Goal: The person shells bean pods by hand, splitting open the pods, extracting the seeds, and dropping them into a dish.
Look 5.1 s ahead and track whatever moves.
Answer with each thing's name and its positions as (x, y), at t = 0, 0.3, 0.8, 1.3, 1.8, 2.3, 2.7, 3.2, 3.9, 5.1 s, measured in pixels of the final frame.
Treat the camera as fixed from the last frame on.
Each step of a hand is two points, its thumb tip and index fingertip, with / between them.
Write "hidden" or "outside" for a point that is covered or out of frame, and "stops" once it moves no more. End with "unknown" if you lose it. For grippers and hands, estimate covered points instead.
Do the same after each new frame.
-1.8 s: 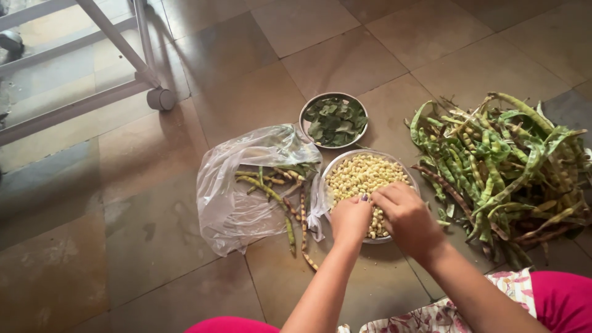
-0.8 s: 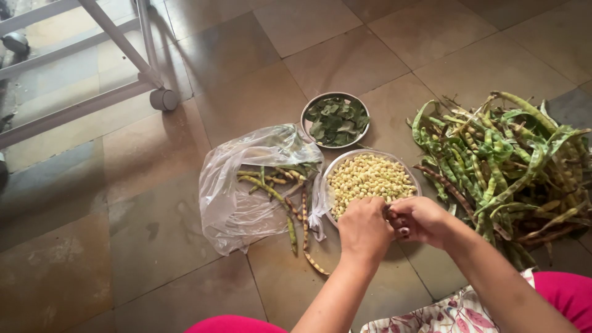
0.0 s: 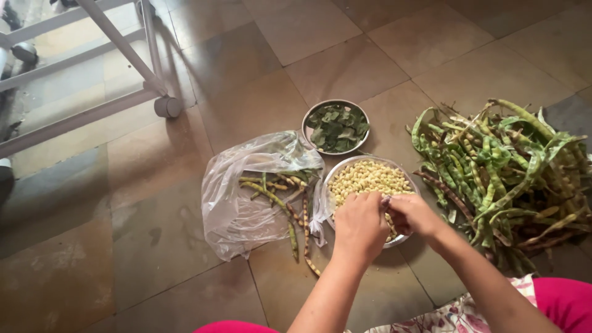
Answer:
clear plastic bag of bean pods: (260, 193) (260, 193) (260, 193) (260, 193) (260, 193) (260, 193) (252, 194) (280, 197) (282, 199) (277, 186)
short green bean pod: (384, 203) (377, 199) (378, 199) (380, 200) (361, 221) (357, 225) stops
left hand: (378, 207)/(378, 208) (369, 197)/(370, 207) (374, 199)/(374, 204) (372, 194)/(379, 204) (350, 211)/(347, 210) (303, 196)/(307, 191) (274, 168)/(278, 150) (260, 135)/(260, 129) (290, 153)/(287, 145) (256, 135)/(250, 114)
right hand: (389, 199)/(393, 212) (383, 199)/(382, 207) (383, 203)/(381, 204) (389, 199)/(384, 205) (372, 221)/(368, 214) (376, 211)/(370, 207) (372, 211)/(365, 207) (377, 209)/(371, 206) stops

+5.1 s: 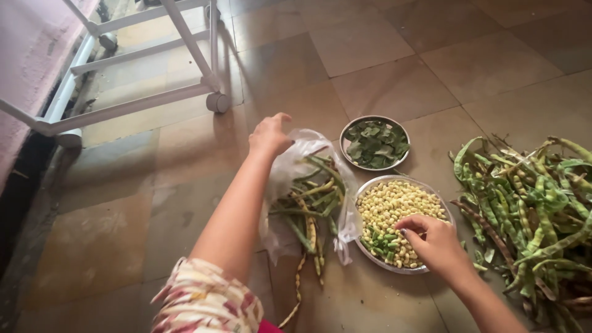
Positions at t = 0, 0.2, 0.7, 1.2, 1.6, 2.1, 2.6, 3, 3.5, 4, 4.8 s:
pale green bean pod: hidden hidden hidden (397, 229) (405, 228) (409, 227) (408, 228) (409, 225) (412, 221) stops
left hand: (290, 139)/(287, 118) (293, 157)/(298, 153) (306, 209)/(310, 208) (386, 238)/(388, 227) (399, 231)/(400, 224) (405, 223)/(400, 214) (403, 224)/(402, 216) (401, 222)/(402, 216) (407, 223)/(407, 216) (414, 224)/(413, 215) (350, 192)/(354, 192)
right hand: (405, 232)/(399, 226) (405, 231)/(398, 226) (406, 234)/(400, 228) (415, 230)/(409, 214) (417, 233)/(413, 225) (426, 226)/(419, 219) (425, 225)/(416, 215) (428, 225)/(420, 220) (424, 226)/(420, 223) (426, 224)/(424, 222) (446, 216)/(436, 217)

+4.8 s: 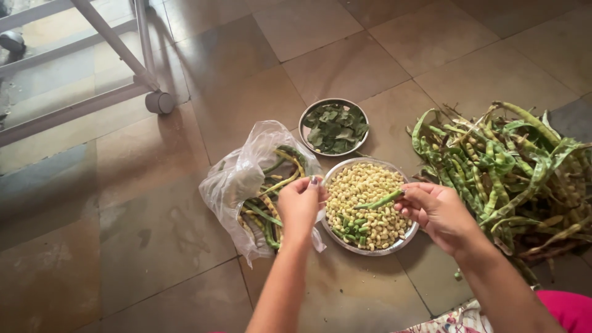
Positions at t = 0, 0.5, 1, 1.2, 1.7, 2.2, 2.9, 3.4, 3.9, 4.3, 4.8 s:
pale green bean pod: (380, 201) (384, 197) (382, 196) (381, 195) (374, 194) (364, 193) (362, 194) (365, 206) stops
left hand: (315, 180)/(319, 179) (375, 194)/(374, 190) (372, 194)/(373, 187) (361, 192)/(368, 188) (337, 179)/(348, 175) (326, 186)/(331, 178) (322, 186)/(329, 179) (334, 189)/(339, 183) (367, 199)/(353, 183) (366, 201)/(350, 180) (362, 203)/(347, 181)
right hand: (407, 191)/(399, 193) (392, 195)/(387, 197) (394, 194)/(388, 195) (404, 190)/(396, 193) (414, 187)/(406, 188) (411, 190)/(403, 192) (411, 191)/(403, 196) (395, 197)/(390, 190) (382, 207)/(379, 201) (386, 203)/(379, 200) (385, 205)/(384, 199)

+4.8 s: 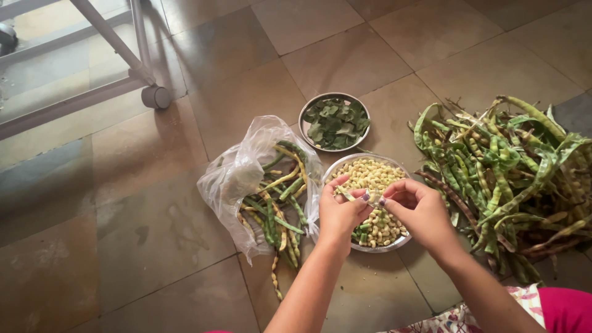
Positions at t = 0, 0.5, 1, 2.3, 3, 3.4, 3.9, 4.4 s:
pale green bean pod: (367, 200) (365, 203) (376, 198) (376, 204) (385, 214) (384, 217) (369, 222) (364, 220)
left hand: (363, 200)/(347, 178) (366, 200)/(349, 180) (366, 195)/(351, 178) (371, 202)/(373, 181) (380, 210)/(389, 193) (384, 209)/(393, 198) (363, 215)/(370, 199) (345, 205)/(344, 182)
right hand: (386, 202)/(385, 197) (381, 205)/(378, 198) (400, 192)/(389, 192) (389, 211)/(384, 202) (390, 203)/(383, 195) (386, 205)/(379, 201) (399, 193)/(392, 191) (396, 189)/(386, 175)

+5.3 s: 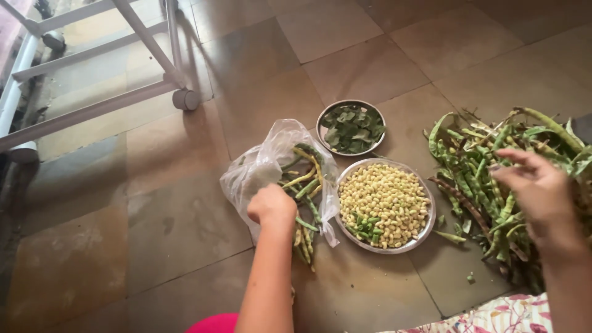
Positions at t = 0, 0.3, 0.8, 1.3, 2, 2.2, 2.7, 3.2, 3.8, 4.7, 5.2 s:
long green bean pod: hidden hidden (382, 216) (385, 216) (385, 219) (385, 221) (381, 221) (379, 220) (386, 232) (387, 231) (387, 225)
left hand: (289, 210)/(280, 201) (293, 202)/(287, 197) (387, 196)/(393, 193) (397, 200)/(390, 197) (395, 201)/(389, 196) (396, 202)/(390, 197) (390, 199)/(385, 199) (389, 203)/(388, 196) (392, 215)/(389, 212) (393, 213)/(387, 198) (387, 211)/(392, 198)
right hand: (498, 172)/(504, 153) (470, 177)/(468, 162) (413, 194)/(404, 184) (412, 196)/(404, 189) (412, 191)/(403, 190) (413, 189)/(403, 190) (406, 193)/(397, 188) (406, 194)/(398, 192) (398, 205)/(394, 199) (401, 204)/(395, 198) (402, 209)/(397, 194)

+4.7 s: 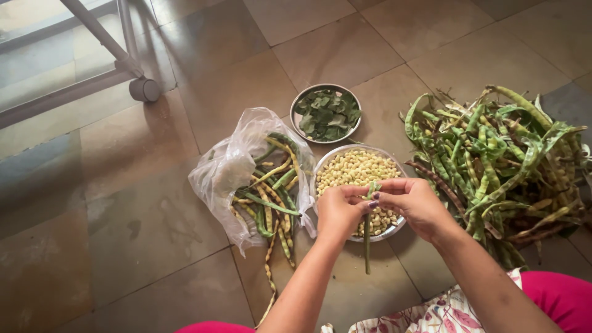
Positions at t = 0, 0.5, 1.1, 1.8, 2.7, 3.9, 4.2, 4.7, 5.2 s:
long green bean pod: (367, 222) (367, 216) (366, 211) (364, 198) (367, 216) (362, 211) (359, 213) (364, 217) (364, 216)
left hand: (372, 204)/(366, 189) (366, 202)/(371, 189) (362, 203)/(367, 184) (354, 193)/(355, 180) (353, 195)/(351, 180) (353, 192)/(353, 182) (350, 191)/(349, 182) (357, 190)/(355, 183) (362, 194)/(360, 179)
right hand: (380, 195)/(374, 189) (381, 199)/(376, 184) (380, 195)/(373, 183) (369, 202)/(363, 205) (369, 203)/(369, 208) (373, 195)/(371, 187) (382, 192)/(374, 184) (378, 196)/(373, 188) (377, 197)/(371, 190)

